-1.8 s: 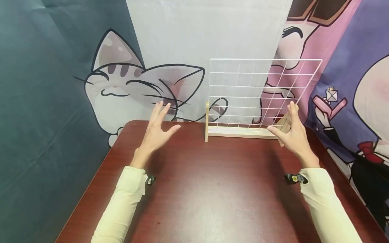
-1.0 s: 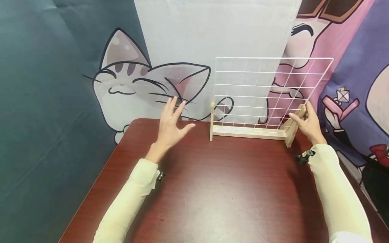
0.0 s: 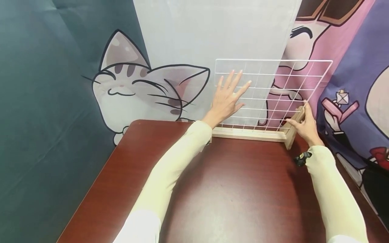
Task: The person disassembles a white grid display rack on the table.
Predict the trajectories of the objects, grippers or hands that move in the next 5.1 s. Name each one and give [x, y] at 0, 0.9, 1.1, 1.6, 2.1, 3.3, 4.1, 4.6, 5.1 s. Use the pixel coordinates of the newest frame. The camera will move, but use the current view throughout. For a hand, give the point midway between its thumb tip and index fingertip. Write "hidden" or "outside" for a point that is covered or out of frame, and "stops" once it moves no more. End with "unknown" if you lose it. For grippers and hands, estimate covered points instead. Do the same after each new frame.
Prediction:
white wire grid panel: [264, 99] [264, 99] [264, 99] [264, 99] [263, 99] [263, 99] [263, 97] [263, 94] [264, 90]
left hand: [248, 93] [257, 90] [258, 89] [256, 87] [254, 86] [253, 84] [254, 80] [253, 77] [253, 72]

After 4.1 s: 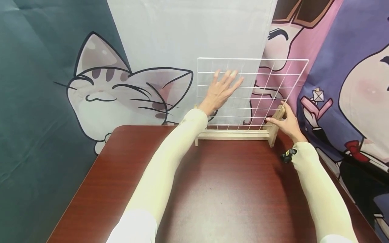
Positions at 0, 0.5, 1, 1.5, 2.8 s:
white wire grid panel: [246, 98] [245, 95] [246, 91] [245, 86] [242, 78]
left hand: [236, 81] [235, 78] [235, 73] [234, 67] [229, 62]

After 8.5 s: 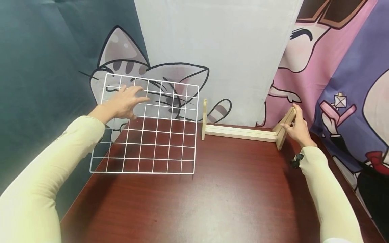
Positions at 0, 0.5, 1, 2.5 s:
white wire grid panel: [149, 126] [152, 137] [155, 145] [161, 153]
left hand: [141, 109] [147, 122] [150, 131] [154, 139]

